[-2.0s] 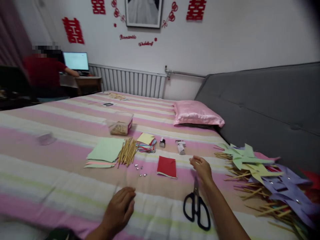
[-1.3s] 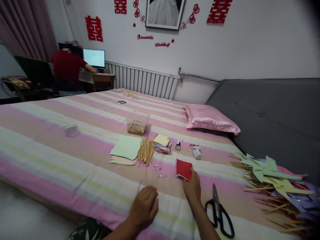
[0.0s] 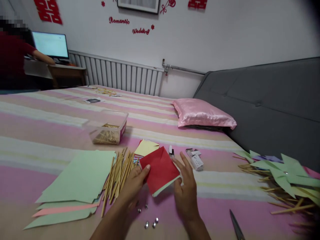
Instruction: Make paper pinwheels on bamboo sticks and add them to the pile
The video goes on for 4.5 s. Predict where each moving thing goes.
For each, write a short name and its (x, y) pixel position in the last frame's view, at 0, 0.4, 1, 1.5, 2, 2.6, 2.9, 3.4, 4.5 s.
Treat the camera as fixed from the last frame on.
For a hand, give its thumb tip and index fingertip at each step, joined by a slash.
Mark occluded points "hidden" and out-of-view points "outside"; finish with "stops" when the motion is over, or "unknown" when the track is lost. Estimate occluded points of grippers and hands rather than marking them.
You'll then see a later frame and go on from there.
red paper square / pinwheel: (160, 170) (164, 176) (165, 177) (186, 171) (180, 173) (163, 177) (163, 179) (161, 179) (161, 191)
small stack of pink and green paper squares: (164, 185) (159, 182) (158, 187) (183, 175) stops
left hand: (154, 164)/(159, 166) (162, 170)/(162, 172) (163, 172)/(160, 174) (164, 174)/(158, 164) (162, 169)/(165, 166) (165, 174)/(166, 177) (165, 174)/(166, 177) (161, 173)/(163, 173) (165, 183)/(166, 188)
right hand: (179, 176)/(174, 158) (174, 170)/(176, 164) (176, 169)/(178, 169) (198, 168)/(198, 168) (192, 164)/(191, 162) (176, 171)/(175, 165) (177, 170)/(175, 168) (178, 177)/(174, 171) (170, 191)/(171, 196)

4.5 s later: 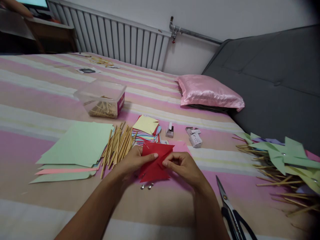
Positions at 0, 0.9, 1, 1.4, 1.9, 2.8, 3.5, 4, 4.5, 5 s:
red paper square / pinwheel: (155, 162) (157, 163) (157, 160) (158, 156) (158, 156) (150, 146) (152, 145) (154, 146) (153, 145) (157, 149)
left hand: (159, 155)/(160, 160) (162, 160)/(161, 157) (161, 158)/(160, 154) (161, 153)/(160, 149) (161, 154)/(160, 150) (150, 143)/(149, 139) (155, 146)/(153, 145) (158, 147)/(155, 147) (157, 146)/(154, 145) (161, 150)/(160, 147)
right hand: (164, 162)/(164, 166) (163, 160)/(164, 162) (163, 158)/(164, 154) (166, 152)/(173, 134) (169, 147)/(174, 136) (159, 160)/(154, 154) (158, 151)/(158, 153) (160, 149)/(161, 154) (158, 151)/(163, 152) (163, 149)/(172, 139)

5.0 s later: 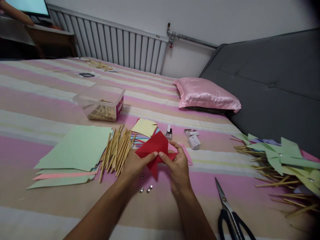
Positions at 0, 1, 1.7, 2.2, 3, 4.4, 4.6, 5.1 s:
red paper square / pinwheel: (155, 151) (158, 169) (148, 149) (150, 149) (153, 149) (158, 153) (162, 156) (159, 167)
left hand: (160, 153)/(158, 149) (162, 165)/(162, 163) (148, 145)/(146, 141) (151, 148)/(150, 144) (155, 150)/(154, 147) (159, 153)/(158, 149) (159, 153)/(160, 153) (162, 163)/(158, 163)
right hand: (162, 152)/(171, 142) (161, 164)/(165, 143) (163, 157)/(161, 150) (154, 162)/(152, 158) (158, 153)/(158, 157) (161, 152)/(162, 157) (165, 154)/(169, 158) (160, 163)/(165, 167)

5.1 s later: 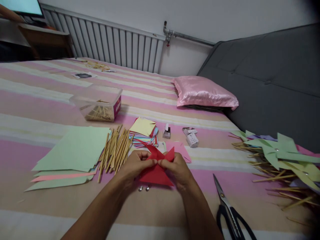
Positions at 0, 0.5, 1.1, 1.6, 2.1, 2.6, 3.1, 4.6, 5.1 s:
red paper square / pinwheel: (157, 166) (151, 154) (146, 149) (149, 146) (150, 146) (151, 147) (143, 143) (145, 146) (145, 146)
left hand: (160, 162)/(156, 162) (152, 151)/(149, 153) (146, 146)/(145, 147) (150, 147)/(147, 151) (153, 149)/(150, 151) (154, 150)/(153, 154) (144, 144)/(142, 146) (146, 146)/(143, 148) (146, 146)/(142, 149)
right hand: (158, 162)/(163, 165) (160, 153)/(163, 146) (148, 162)/(145, 157) (151, 153)/(151, 156) (156, 151)/(155, 155) (156, 151)/(155, 154) (158, 153)/(162, 151) (157, 170)/(152, 170) (154, 172)/(150, 175)

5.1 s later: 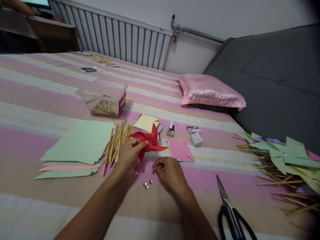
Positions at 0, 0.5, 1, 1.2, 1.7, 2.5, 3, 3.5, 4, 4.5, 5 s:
red paper square / pinwheel: (150, 142) (150, 142) (152, 143) (158, 147) (159, 147) (160, 146) (160, 147) (162, 150) (164, 150) (168, 151) (167, 151)
silver thumbtack: (154, 171) (151, 176) (160, 156) (161, 151) (160, 151) (160, 150) hidden hidden hidden hidden hidden
left hand: (151, 142)/(147, 145) (151, 142)/(148, 145) (155, 145)/(152, 149) (159, 148)/(157, 152) (161, 150)/(157, 155) (161, 150)/(156, 159) (161, 150)/(157, 158) (162, 151)/(163, 151) (164, 155)/(165, 154) (135, 140)/(131, 141) (131, 142)/(130, 145)
right hand: (157, 168)/(153, 171) (155, 176)/(150, 177) (161, 159)/(159, 159) (164, 152)/(162, 152) (164, 152)/(161, 151) (162, 150)/(161, 151) (161, 150)/(168, 137) (160, 151)/(158, 145) (163, 151)/(160, 147) (168, 149)/(165, 146) (166, 150)/(164, 147)

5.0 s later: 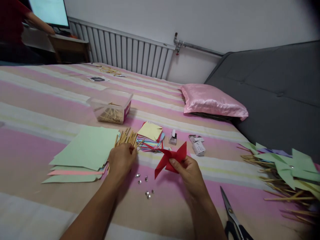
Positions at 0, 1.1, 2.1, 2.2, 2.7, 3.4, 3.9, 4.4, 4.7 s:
red paper square / pinwheel: (171, 159) (167, 167) stops
bamboo stick: (133, 145) (159, 156) stops
left hand: (135, 148)/(134, 151) (150, 156)/(157, 154) (149, 156)/(157, 156) stops
right hand: (170, 158)/(168, 155) (174, 166)/(172, 163) stops

